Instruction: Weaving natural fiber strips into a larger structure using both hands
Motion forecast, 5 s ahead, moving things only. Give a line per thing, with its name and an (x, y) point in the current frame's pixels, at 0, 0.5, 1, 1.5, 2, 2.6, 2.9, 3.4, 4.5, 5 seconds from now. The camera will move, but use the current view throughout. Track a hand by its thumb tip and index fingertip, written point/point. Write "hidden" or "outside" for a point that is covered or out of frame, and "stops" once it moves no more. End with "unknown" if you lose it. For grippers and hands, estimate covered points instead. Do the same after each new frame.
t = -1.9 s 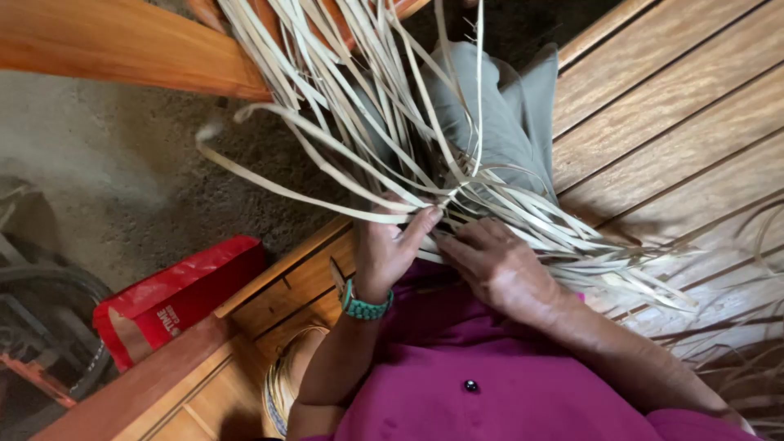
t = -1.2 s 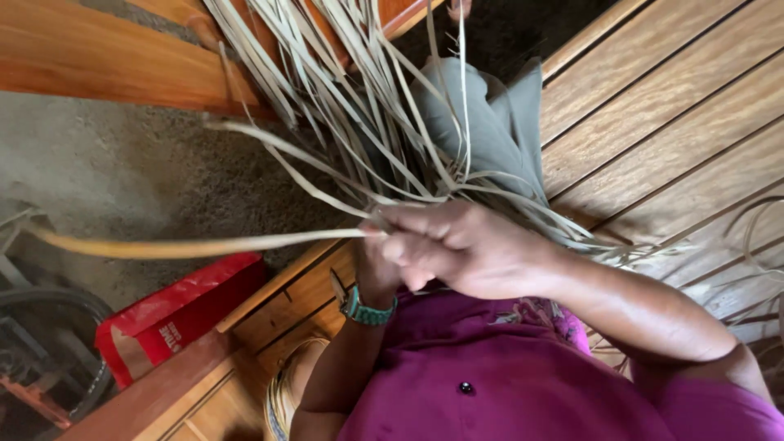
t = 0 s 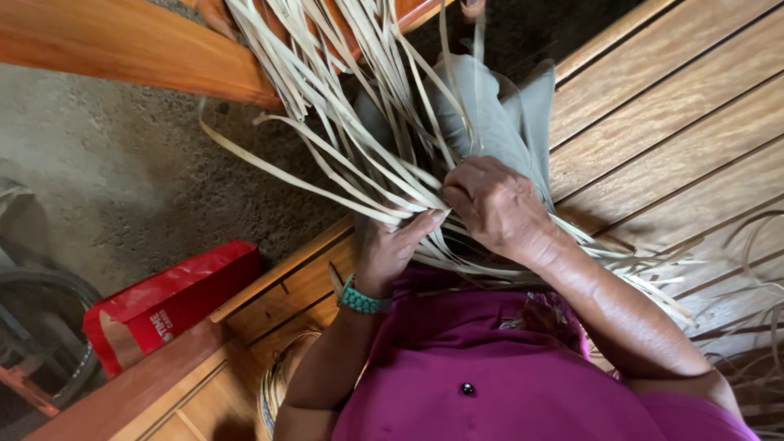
partly woven bundle of pale fiber strips: (436, 220) (424, 226) (436, 218) (436, 223) (428, 223) (425, 218) (428, 237) (428, 228) (441, 221) (440, 223)
left hand: (441, 220)/(441, 211) (426, 211)/(429, 204) (428, 206)/(425, 202) (424, 209)/(424, 205) (418, 201)/(421, 197) (440, 218)/(444, 206) (417, 206)/(413, 198) (435, 219)/(422, 204) (430, 205)/(421, 202) (434, 207)/(424, 203)
right hand: (441, 192)/(443, 186) (438, 239)/(427, 228) (581, 275)/(554, 273) (446, 209)/(454, 205) (445, 252)/(437, 240) (426, 233)/(438, 237) (564, 158)/(474, 216) (426, 211)/(444, 208) (463, 207)/(456, 197) (460, 202)/(464, 195)

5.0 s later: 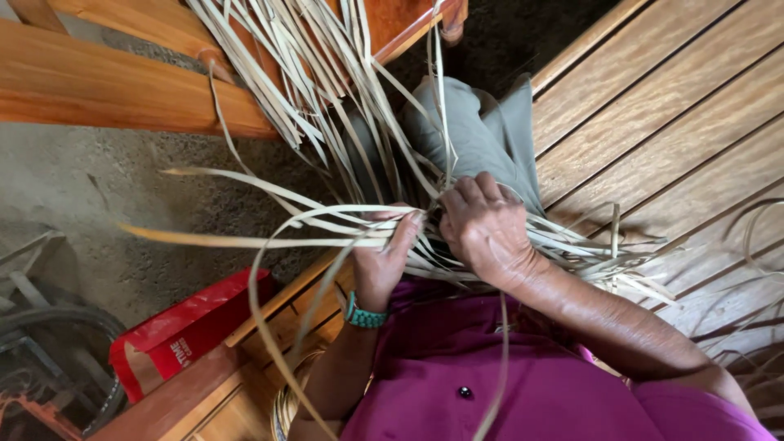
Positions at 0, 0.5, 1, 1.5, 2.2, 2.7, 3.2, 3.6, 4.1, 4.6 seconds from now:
partly woven bundle of pale fiber strips: (429, 233) (418, 233) (427, 236) (435, 228) (421, 214) (417, 234) (432, 224) (428, 232) (423, 236) (415, 229)
left hand: (423, 218)/(414, 215) (406, 210)/(401, 204) (422, 221)/(425, 201) (432, 213)/(426, 208) (415, 205)/(416, 203) (406, 211)/(411, 201) (424, 207)/(426, 203) (419, 206)/(428, 202) (423, 206)/(424, 205) (250, 181)/(265, 177)
right hand: (446, 212)/(448, 204) (444, 243)/(439, 235) (440, 244)/(434, 234) (444, 228)/(455, 231) (421, 168)/(416, 169) (418, 220)/(408, 218) (441, 203)/(441, 190) (448, 239)/(446, 239) (421, 231)/(454, 236) (428, 228)/(434, 230)

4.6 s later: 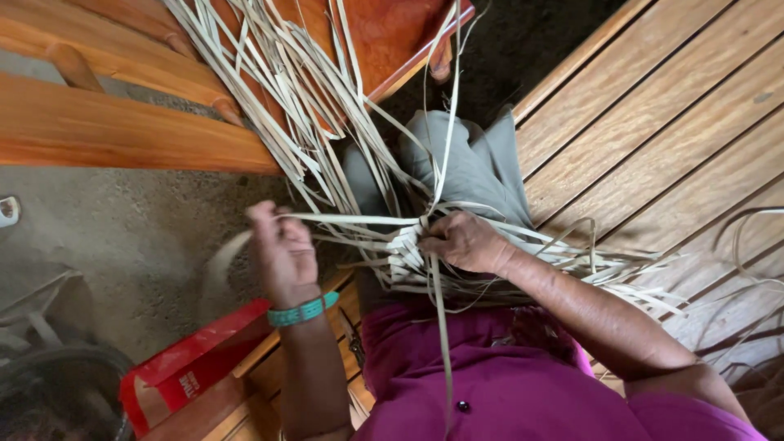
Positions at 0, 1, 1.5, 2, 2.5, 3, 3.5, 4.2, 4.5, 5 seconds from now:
partly woven bundle of pale fiber strips: (408, 249) (418, 251) (416, 244) (416, 242) (417, 239) (404, 240) (400, 238) (448, 194) (475, 228) (494, 230)
left hand: (256, 209)/(270, 205) (411, 218)/(413, 215) (402, 224)/(405, 213) (404, 226)/(406, 224) (409, 222)/(407, 220) (389, 231)/(389, 230) (385, 234)/(381, 237) (358, 287)/(365, 307) (432, 233)/(459, 239) (342, 165)/(377, 161)
right hand: (421, 248)/(428, 249) (429, 255)/(427, 252) (422, 221)/(421, 213) (404, 216)/(396, 209) (431, 223)/(442, 229) (530, 33)/(485, 80) (391, 326)/(406, 223) (459, 242)/(464, 242) (472, 281)/(466, 286) (494, 266)/(501, 272)

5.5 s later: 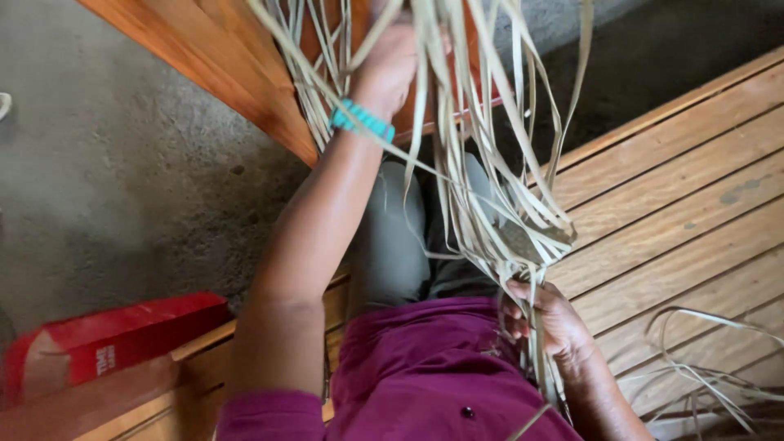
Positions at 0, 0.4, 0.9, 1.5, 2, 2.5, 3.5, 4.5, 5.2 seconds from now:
partly woven bundle of pale fiber strips: (521, 245) (487, 226) (466, 210) (452, 224) (459, 214) (440, 209) (432, 216) (436, 221) (441, 220)
left hand: (437, 55)/(438, 45) (333, 115)/(333, 112) (480, 194)/(468, 172) (446, 192)/(445, 199) (451, 191)/(450, 192) (378, 191)/(392, 214) (397, 186)/(397, 187) (416, 207)/(418, 203) (428, 210)/(423, 209)
right hand: (505, 283)/(507, 295) (476, 257)/(475, 260) (453, 258)/(459, 275) (550, 337)/(532, 327) (538, 228)/(538, 198) (468, 252)/(474, 223) (448, 226)/(448, 218) (458, 227)/(451, 222) (456, 215)/(447, 214)

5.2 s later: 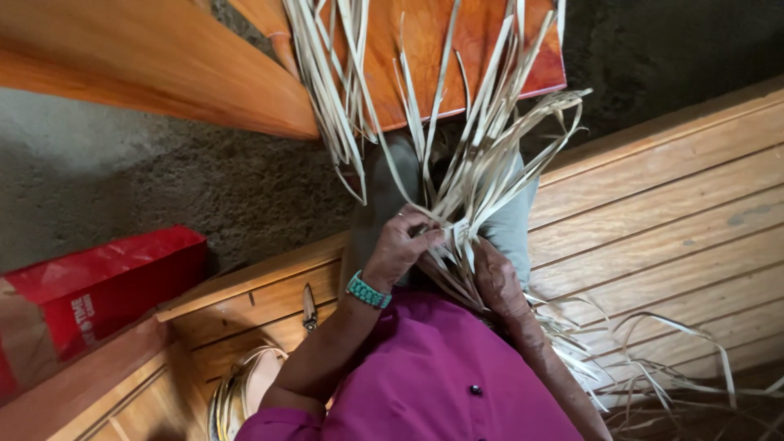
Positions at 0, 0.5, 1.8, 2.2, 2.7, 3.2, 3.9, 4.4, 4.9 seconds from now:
left hand: (445, 234)/(438, 228) (464, 228)/(455, 232) (456, 213)/(471, 196) (428, 218)/(421, 211) (427, 221)/(430, 216) (432, 208)/(431, 214) (461, 222)/(436, 220) (428, 184)/(428, 186) (428, 224)/(422, 222)
right hand: (472, 239)/(461, 230) (467, 246)/(460, 234) (449, 282)/(478, 227) (450, 277)/(480, 228) (449, 278)/(477, 228) (458, 273)/(473, 231) (441, 298)/(455, 250) (443, 287)/(458, 245) (441, 305)/(464, 250)

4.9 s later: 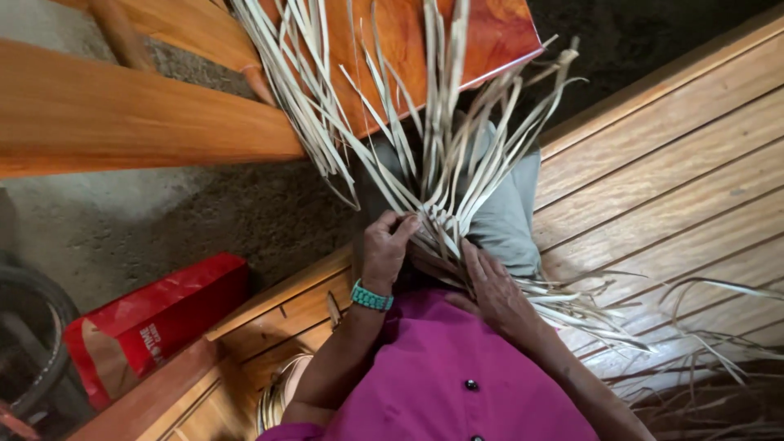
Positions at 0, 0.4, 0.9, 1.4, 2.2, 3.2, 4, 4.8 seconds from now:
partly woven bundle of pale fiber strips: (441, 230) (432, 231) (434, 234) (434, 230) (434, 224) (426, 233) (420, 236) (436, 233)
left hand: (420, 218)/(416, 217) (411, 228)/(407, 227) (408, 227)/(407, 226) (416, 225)/(414, 222) (418, 231)/(417, 228) (425, 221)/(424, 215) (400, 218)/(398, 214) (391, 258)/(390, 255)
right hand: (447, 296)/(463, 238) (460, 246)/(453, 220) (455, 243)/(452, 240) (452, 234)/(449, 219) (455, 213)/(449, 207) (422, 214)/(424, 215) (425, 207)/(425, 190) (385, 285)/(361, 265)

